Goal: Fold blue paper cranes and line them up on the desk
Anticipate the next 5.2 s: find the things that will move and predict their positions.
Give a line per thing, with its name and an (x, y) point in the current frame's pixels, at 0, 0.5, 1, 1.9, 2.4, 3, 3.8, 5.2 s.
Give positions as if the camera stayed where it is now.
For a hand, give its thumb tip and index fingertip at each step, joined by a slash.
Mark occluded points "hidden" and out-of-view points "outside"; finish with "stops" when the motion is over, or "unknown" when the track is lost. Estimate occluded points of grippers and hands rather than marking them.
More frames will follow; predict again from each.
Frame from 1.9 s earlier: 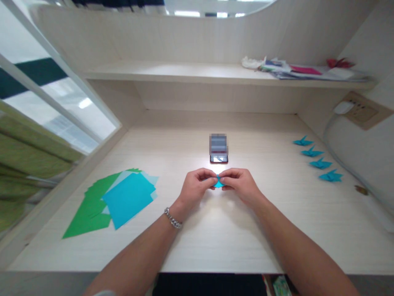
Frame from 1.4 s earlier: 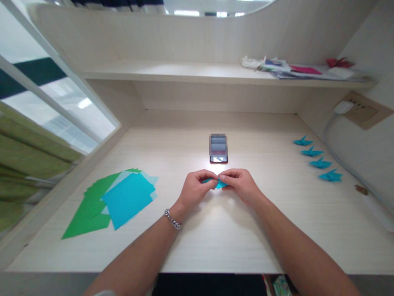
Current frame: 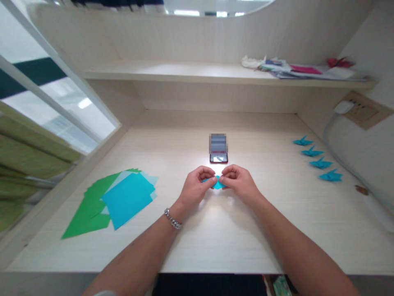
partly folded blue paper crane: (218, 183) (218, 183) (218, 183) (219, 183) (217, 174) (220, 176) (218, 175) (219, 183)
right hand: (219, 179)/(223, 175) (220, 178)/(222, 174) (220, 179)/(223, 171) (223, 178)/(222, 172) (229, 170)/(225, 168) (220, 176)/(218, 174) (221, 173)/(224, 170) (220, 181)/(217, 179)

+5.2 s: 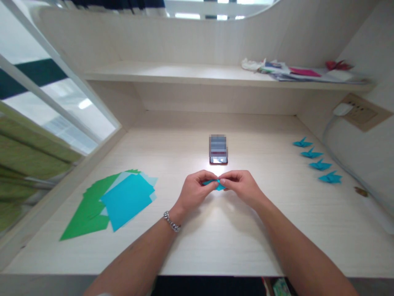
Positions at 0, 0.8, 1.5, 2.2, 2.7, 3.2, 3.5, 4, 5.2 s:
left hand: (219, 183)/(218, 180) (219, 181)/(216, 177) (218, 181)/(214, 177) (218, 183)/(218, 173) (217, 182)/(218, 172) (219, 185)/(217, 178) (218, 184)/(216, 176) (218, 180)/(216, 170) (218, 180)/(213, 169)
right hand: (220, 182)/(217, 181) (221, 181)/(219, 182) (222, 180)/(221, 183) (222, 181)/(223, 185) (223, 180)/(224, 185) (220, 183)/(221, 188) (221, 183)/(221, 186) (222, 181)/(223, 184) (218, 179)/(219, 181)

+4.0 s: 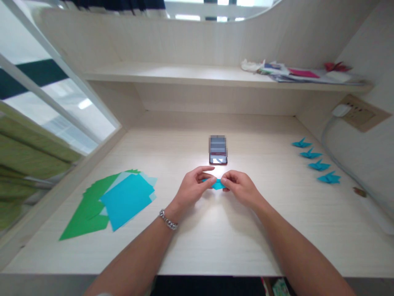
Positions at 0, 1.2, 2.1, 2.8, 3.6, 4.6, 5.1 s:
left hand: (217, 180)/(215, 170) (217, 180)/(213, 169) (217, 180)/(216, 174) (218, 182)/(217, 179) (217, 184)/(218, 183) (219, 186)/(217, 182) (216, 180)/(217, 176)
right hand: (221, 181)/(222, 185) (217, 179)/(219, 181) (221, 180)/(217, 175) (220, 181)/(217, 179) (220, 185)/(218, 181) stops

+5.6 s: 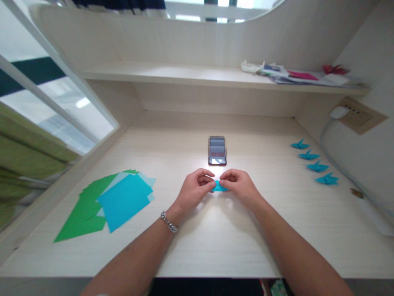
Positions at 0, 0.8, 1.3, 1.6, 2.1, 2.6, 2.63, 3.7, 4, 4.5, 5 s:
left hand: (218, 184)/(214, 177) (217, 188)/(216, 179) (216, 184)/(216, 179) (217, 183)/(217, 180) (215, 185)/(216, 183) (217, 184)/(218, 182) (217, 184)/(218, 182) (216, 185)/(219, 182) (218, 184)/(217, 179) (216, 184)/(214, 178) (212, 178)/(213, 172)
right hand: (220, 183)/(220, 180) (219, 182)/(220, 179) (219, 183)/(218, 180) (219, 184)/(216, 181) (219, 185)/(216, 183) (218, 183)/(217, 181) (219, 183)/(218, 181) (219, 183)/(221, 179) (218, 183)/(219, 180) (221, 183)/(221, 176) (228, 172)/(226, 170)

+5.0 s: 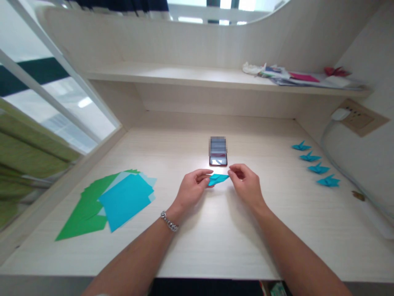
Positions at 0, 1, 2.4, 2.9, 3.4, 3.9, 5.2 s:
left hand: (213, 179)/(214, 173) (218, 182)/(218, 178) (217, 182)/(217, 179) (218, 183)/(217, 181) (217, 183)/(215, 181) stops
right hand: (229, 173)/(227, 171) (218, 182)/(217, 182) (221, 183)/(218, 183) stops

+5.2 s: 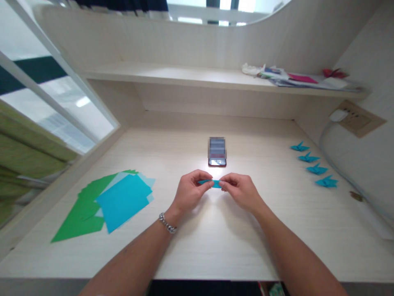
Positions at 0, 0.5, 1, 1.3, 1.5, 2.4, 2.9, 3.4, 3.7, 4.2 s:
partly folded blue paper crane: (216, 184) (216, 184) (217, 184) (217, 185) (217, 187) (215, 188) (216, 188) (217, 174) stops
right hand: (221, 184)/(219, 186) (222, 185)/(218, 186) (222, 183)/(218, 184) (220, 184)/(219, 186) (220, 185)/(219, 187) (219, 186)/(219, 190) (217, 186)/(218, 190) (219, 177)/(217, 174) stops

